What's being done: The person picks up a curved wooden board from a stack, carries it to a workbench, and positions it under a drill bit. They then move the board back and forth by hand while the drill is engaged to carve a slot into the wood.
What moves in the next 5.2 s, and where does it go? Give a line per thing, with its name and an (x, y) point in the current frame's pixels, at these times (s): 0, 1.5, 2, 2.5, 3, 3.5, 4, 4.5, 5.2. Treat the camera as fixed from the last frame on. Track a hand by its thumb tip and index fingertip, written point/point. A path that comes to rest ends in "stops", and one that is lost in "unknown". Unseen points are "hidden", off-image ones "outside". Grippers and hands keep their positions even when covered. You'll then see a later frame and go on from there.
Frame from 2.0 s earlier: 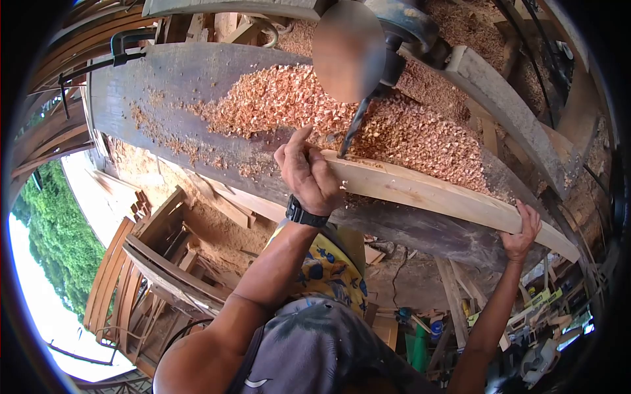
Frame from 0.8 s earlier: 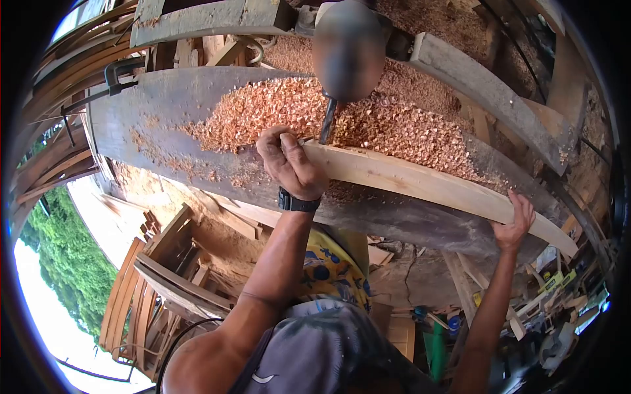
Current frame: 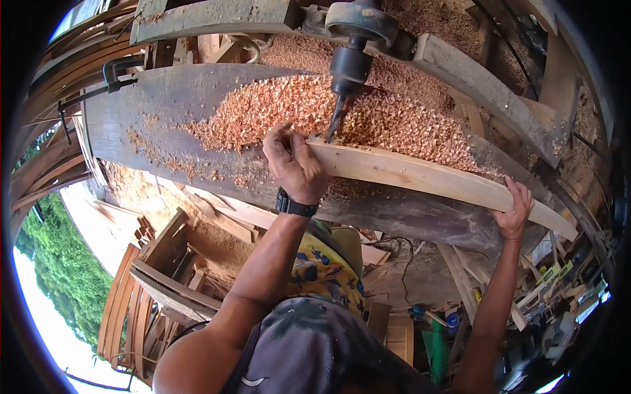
curved pale wooden board: (432, 178) (444, 182) (447, 183) (445, 183) (442, 185) (436, 183) (439, 183) (436, 182) (434, 181)
left hand: (291, 133)/(288, 119) (293, 137)/(290, 120) (290, 145)/(286, 130) (285, 128)/(280, 112) (281, 124)/(278, 109) (278, 136)/(281, 117) (270, 130)/(272, 114) (271, 126)/(272, 109) (264, 140)/(266, 123)
right hand: (490, 203)/(507, 174) (489, 202)/(508, 170) (491, 197)/(506, 168) (484, 205)/(501, 178) (481, 207)/(498, 182) (481, 208)/(497, 183) (480, 202)/(497, 176) stops

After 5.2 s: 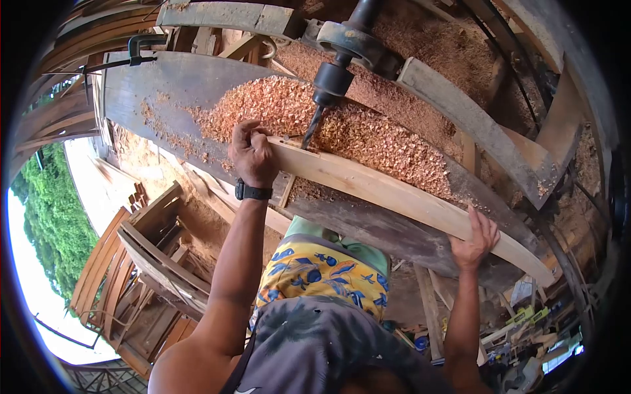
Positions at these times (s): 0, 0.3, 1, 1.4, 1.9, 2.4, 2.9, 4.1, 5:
left hand: (252, 133)/(257, 118) (255, 123)/(261, 109) (250, 127)/(254, 111) (249, 129)/(252, 114) (245, 139)/(251, 126) (245, 129)/(250, 113) (250, 125)/(256, 109) (247, 109)/(245, 98) (247, 122)/(248, 115)

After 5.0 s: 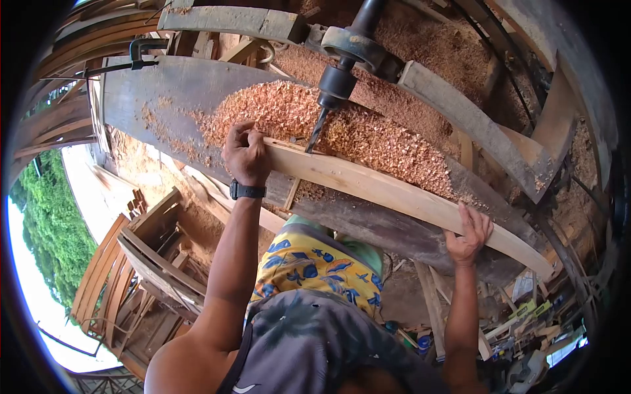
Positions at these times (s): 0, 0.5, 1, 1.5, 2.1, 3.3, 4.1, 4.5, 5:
curved pale wooden board: (396, 194) (396, 189) (413, 202) (392, 192) (388, 219) (360, 208) (307, 196) (303, 175) (304, 173)
left hand: (252, 125)/(253, 118) (247, 123)/(251, 109) (276, 130)/(278, 117) (246, 113)/(247, 101) (243, 167)/(250, 155) (281, 234)/(272, 222) (235, 175)/(228, 153) (234, 147)/(233, 126) (232, 144)/(234, 125)
right hand: (449, 221)/(462, 199) (447, 222)/(461, 200) (458, 229)/(474, 210) (445, 223)/(458, 201) (438, 239)/(456, 222) (429, 259)/(442, 241) (405, 241)/(424, 216) (408, 231)/(424, 212) (418, 229)/(430, 209)

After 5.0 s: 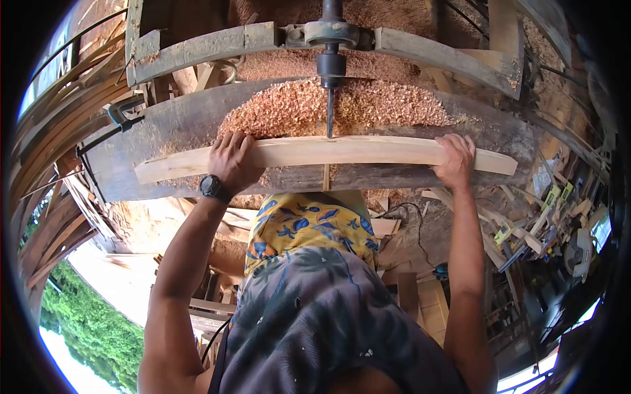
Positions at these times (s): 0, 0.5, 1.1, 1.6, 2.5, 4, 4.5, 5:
right hand: (436, 158)/(438, 138) (438, 155)/(440, 135) (438, 151)/(439, 133) (442, 143)/(441, 126) (438, 145)/(441, 126) (435, 146)/(434, 128) (435, 142)/(435, 126) (428, 158)/(429, 142)

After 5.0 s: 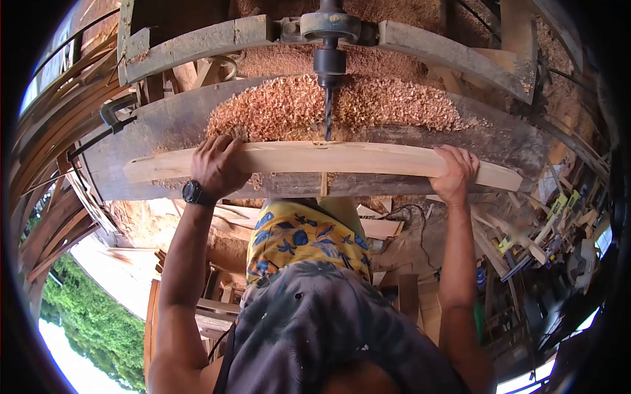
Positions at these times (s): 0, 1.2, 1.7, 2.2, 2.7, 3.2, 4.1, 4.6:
curved pale wooden board: (323, 157) (323, 142) (325, 158) (316, 156) (318, 154) (322, 150) (323, 155) (315, 155)
left hand: (244, 159)/(243, 140) (238, 142)/(242, 121) (239, 163)/(242, 145) (233, 157)/(234, 141) (237, 156)/(237, 138) (235, 154)/(238, 135) (236, 161)/(238, 143) (230, 153)/(231, 136)

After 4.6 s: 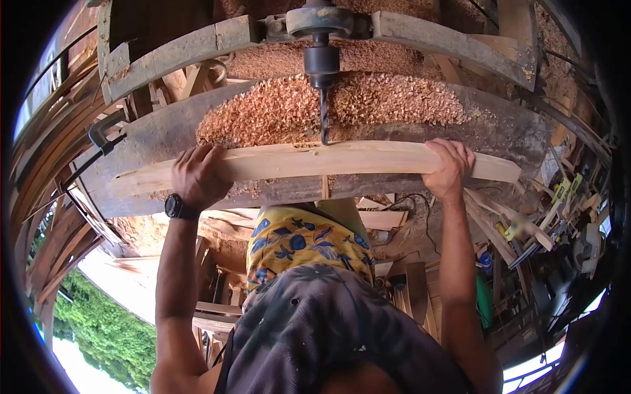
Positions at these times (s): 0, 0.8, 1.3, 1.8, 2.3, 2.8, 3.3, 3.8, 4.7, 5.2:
curved pale wooden board: (313, 160) (313, 158) (314, 153) (311, 145) (313, 166) (314, 159) (315, 153) (314, 155) (313, 149) (314, 145)
left hand: (224, 165)/(224, 147) (220, 163)/(221, 146) (221, 161)/(220, 142) (218, 156)/(220, 134) (227, 172)/(225, 155) (228, 168)/(227, 150) (226, 165)/(225, 146) (223, 167)/(223, 148) (224, 157)/(225, 138) (222, 157)/(221, 136)
right hand: (428, 161)/(429, 141) (428, 158)/(429, 140) (430, 153)/(428, 134) (432, 145)/(429, 126) (428, 166)/(427, 148) (434, 154)/(431, 137) (435, 146)/(431, 126) (434, 149)/(432, 129) (436, 146)/(432, 128) (434, 142)/(433, 123)

